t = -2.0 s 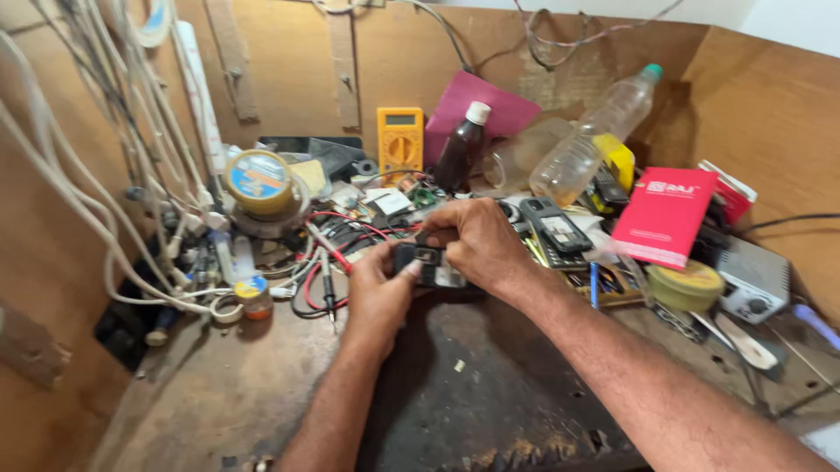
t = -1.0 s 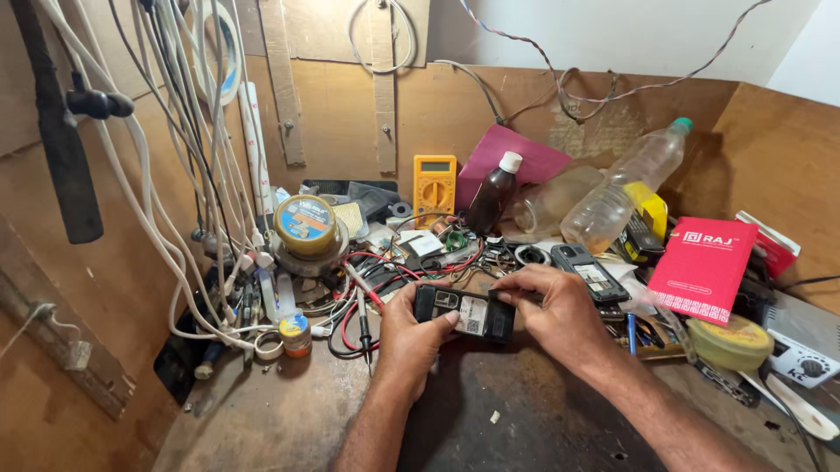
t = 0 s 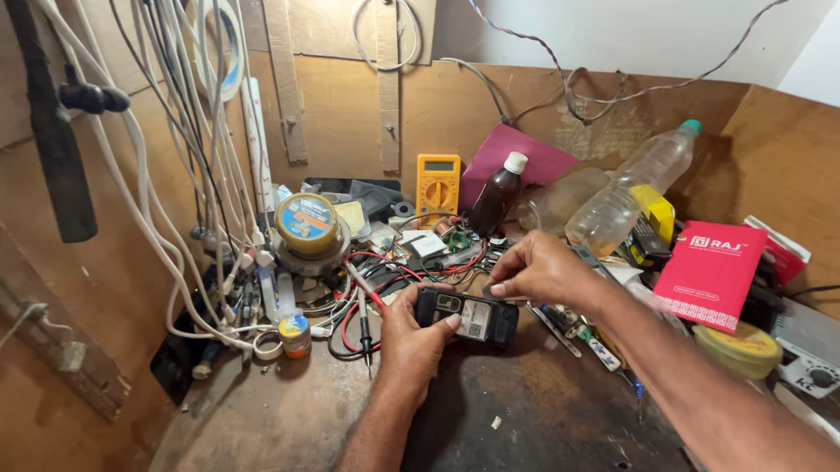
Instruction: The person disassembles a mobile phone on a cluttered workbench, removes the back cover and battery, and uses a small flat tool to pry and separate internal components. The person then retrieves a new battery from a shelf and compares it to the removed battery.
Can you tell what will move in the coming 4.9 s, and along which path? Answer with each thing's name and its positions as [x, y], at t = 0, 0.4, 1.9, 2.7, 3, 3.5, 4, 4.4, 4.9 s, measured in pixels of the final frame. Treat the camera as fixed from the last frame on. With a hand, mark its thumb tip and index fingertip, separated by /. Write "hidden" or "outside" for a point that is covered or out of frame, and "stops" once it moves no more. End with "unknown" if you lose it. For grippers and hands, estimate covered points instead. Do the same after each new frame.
phone circuit board with screen: [466, 317] [465, 317] [452, 314] [463, 319] [454, 315] [438, 305] [458, 316] [450, 300] [486, 322]
black phone back housing: [466, 317] [465, 317] [452, 314] [463, 319] [454, 315] [438, 305] [458, 316] [450, 300] [486, 322]
flat metal pry tool: [496, 290] [489, 294] [442, 285] [451, 284] [441, 286] [442, 274] [442, 262] [542, 336] [554, 326]
left hand: [460, 319]/[451, 291] [459, 319]/[451, 290] [457, 320]/[447, 294] [455, 320]/[446, 295] [454, 321]/[445, 294] [455, 320]/[444, 294] [453, 316]/[442, 295] [434, 298]/[427, 288] [477, 330]/[476, 297]
right hand: [493, 294]/[489, 286] [500, 309]/[490, 291] [457, 296]/[450, 282] [449, 288]/[444, 276] [455, 291]/[441, 276] [456, 299]/[435, 280] [450, 266]/[441, 258] [534, 288]/[531, 317] [515, 268]/[521, 286]

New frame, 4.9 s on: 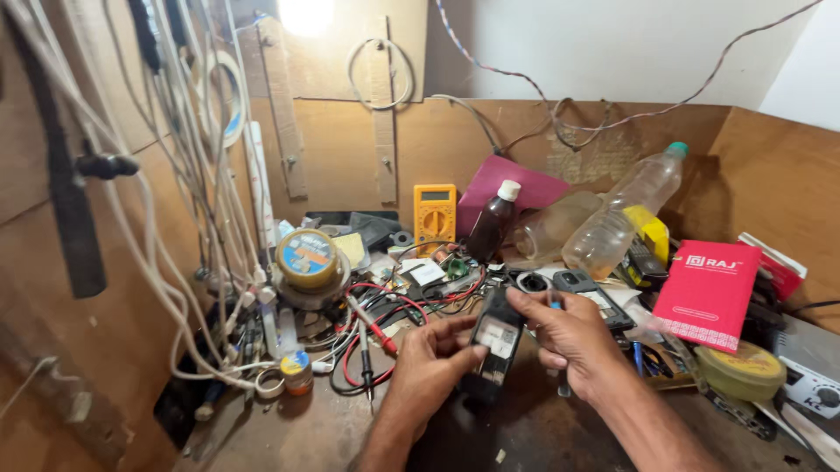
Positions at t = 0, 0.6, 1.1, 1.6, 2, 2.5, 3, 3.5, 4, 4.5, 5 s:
phone circuit board with screen: [493, 345] [451, 320] [445, 319] [445, 323] [445, 323] [447, 324] [451, 319] [453, 322] [449, 326] [446, 324] [442, 324]
black phone back housing: [493, 345] [451, 320] [445, 319] [446, 323] [445, 323] [448, 324] [452, 319] [454, 322] [450, 326] [446, 324] [442, 324]
flat metal pry tool: [560, 346] [505, 325] [498, 331] [496, 332] [495, 335] [528, 371] [506, 324] [505, 326] [494, 335] [513, 367] [504, 358]
left hand: [484, 352]/[483, 320] [461, 335]/[451, 317] [454, 330]/[440, 315] [455, 332]/[441, 312] [454, 335]/[444, 315] [457, 330]/[449, 313] [423, 308]/[448, 311] [440, 309]/[451, 307] [453, 323]/[451, 308] [450, 322]/[450, 308] [441, 319]/[443, 308]
right hand: [519, 290]/[526, 308] [500, 325]/[499, 317] [493, 337]/[494, 321] [489, 332]/[488, 320] [493, 337]/[494, 325] [501, 338]/[494, 334] [469, 322]/[486, 322] [497, 325]/[495, 318] [482, 333]/[484, 319] [487, 331]/[481, 324] [491, 342]/[489, 334]

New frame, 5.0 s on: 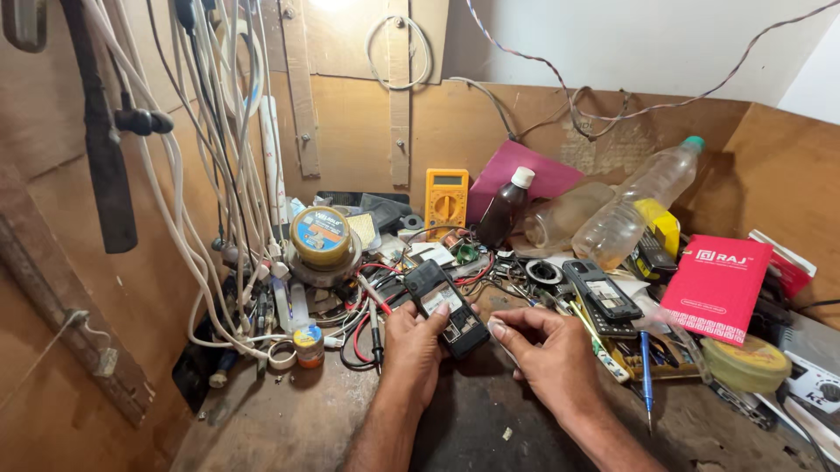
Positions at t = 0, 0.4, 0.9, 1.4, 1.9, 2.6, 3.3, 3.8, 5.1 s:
black phone back housing: [446, 308] [446, 309] [445, 309] [454, 300] [456, 296] [483, 273] [520, 297] [510, 285] [510, 285]
flat metal pry tool: [507, 344] [496, 327] [522, 359] [505, 330] [509, 329] [539, 361] [563, 355] [563, 356] [494, 333]
left hand: [446, 303]/[448, 292] [446, 303]/[447, 292] [444, 302]/[446, 293] [429, 295]/[443, 279] [441, 292]/[447, 280] [430, 291]/[443, 276] [430, 293]/[450, 281] [426, 293]/[451, 285] [437, 301]/[452, 295]
right hand: [495, 327]/[493, 320] [494, 334]/[491, 319] [504, 319]/[498, 315] [454, 345]/[492, 331] [466, 338]/[488, 342] [510, 310]/[515, 314] [539, 318]/[548, 318] [550, 323]/[563, 313] [494, 336]/[497, 322]

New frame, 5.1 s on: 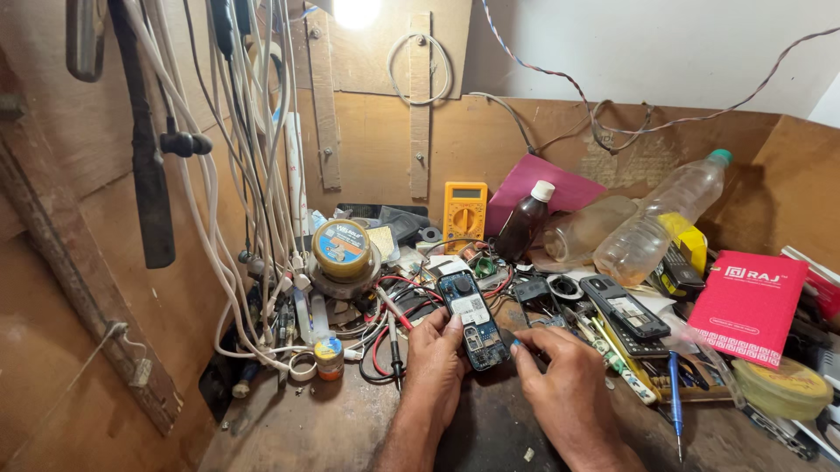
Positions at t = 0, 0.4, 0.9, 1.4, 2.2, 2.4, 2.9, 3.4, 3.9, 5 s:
phone circuit board with screen: [472, 320] [472, 318] [467, 317] [461, 307] [450, 325] [453, 326] [453, 333] [453, 333] [452, 334] [462, 336]
black phone back housing: [538, 307] [538, 307] [538, 307] [538, 307] [538, 307] [538, 307] [538, 307] [538, 307] [543, 306] [625, 303]
black phone front housing with keypad: hidden hidden hidden [481, 336] [482, 320] [496, 325] [536, 304] [521, 311] [547, 302] [626, 292]
flat metal pry tool: [516, 346] [519, 352] [529, 366] [516, 361] [530, 373] [541, 361] hidden hidden hidden hidden
left hand: [457, 311]/[472, 306] [455, 309]/[469, 303] [454, 320]/[454, 287] [479, 302]/[467, 293] [448, 304]/[468, 301] [449, 303]/[464, 297] [422, 300]/[465, 302] [426, 300]/[464, 301] [428, 300]/[466, 303] [433, 307]/[465, 301]
right hand: [516, 349]/[519, 335] [513, 346]/[516, 344] [515, 345]/[508, 339] [502, 342]/[494, 336] [495, 337]/[503, 345] [514, 331]/[518, 334] [546, 323]/[556, 315] [526, 334]/[549, 302] [528, 330]/[580, 318] [622, 326]/[674, 317]

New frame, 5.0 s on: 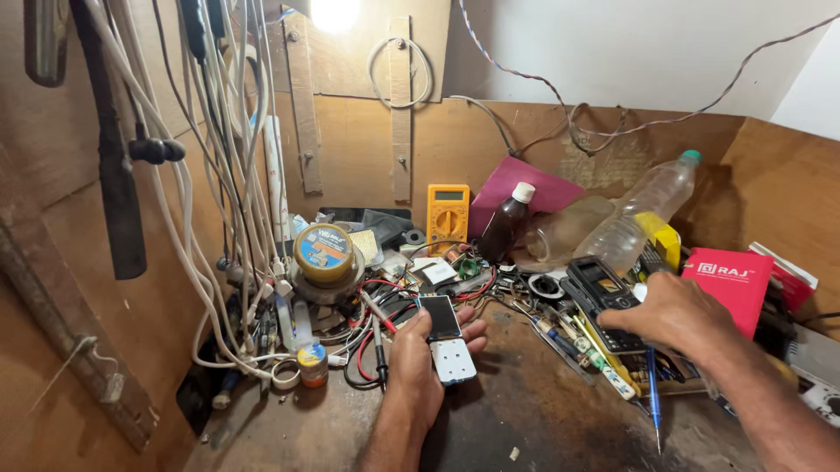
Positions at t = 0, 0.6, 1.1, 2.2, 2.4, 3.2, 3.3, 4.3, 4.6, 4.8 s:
phone circuit board with screen: [446, 338] [453, 337] [459, 344] [464, 340] [466, 342] [473, 345] [474, 347] [462, 339] [462, 334] [467, 332]
flat metal pry tool: hidden [599, 300] hidden [547, 337] stops
left hand: [417, 310]/[449, 303] [424, 305]/[460, 303] [434, 309]/[468, 309] [436, 307]/[480, 309] [438, 308]/[483, 309] [456, 307]/[485, 310] [454, 306]/[485, 312] [454, 307]/[473, 302] [446, 305]/[467, 293] [454, 305]/[468, 302]
right hand: [602, 323]/[650, 313] [562, 304]/[591, 296] [512, 326]/[513, 301] [486, 388]/[483, 370] [483, 390]/[479, 373] [479, 316]/[486, 284] [488, 315]/[494, 293] [483, 354]/[483, 346] [482, 354]/[482, 353] [489, 352]/[493, 353]

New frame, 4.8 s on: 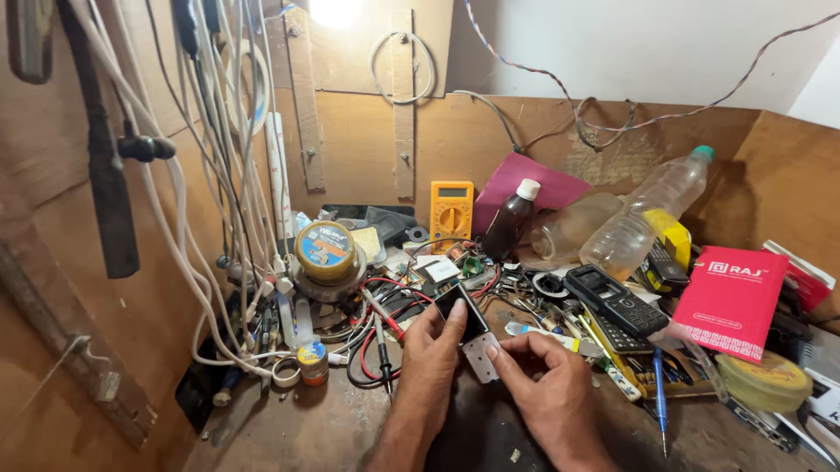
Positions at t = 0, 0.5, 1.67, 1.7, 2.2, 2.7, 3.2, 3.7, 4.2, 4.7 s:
phone circuit board with screen: [471, 333] [470, 327] [470, 339] [470, 339] [468, 342] [461, 333] [481, 345] [486, 345] [488, 352] [491, 350]
left hand: [458, 305]/[472, 302] [463, 311]/[460, 298] [450, 311]/[480, 303] [451, 312]/[478, 304] [445, 314]/[477, 311] [452, 306]/[464, 299] [488, 358]/[452, 284] [491, 358]/[464, 291] [496, 368]/[477, 299] [493, 368]/[484, 302]
right hand: [494, 353]/[499, 354] [492, 362]/[499, 347] [497, 357]/[505, 372] [497, 358]/[505, 372] [502, 354]/[500, 370] [518, 344]/[510, 353] [524, 352]/[528, 346] [521, 349]/[524, 345] [518, 376]/[520, 353] [523, 380]/[529, 351]

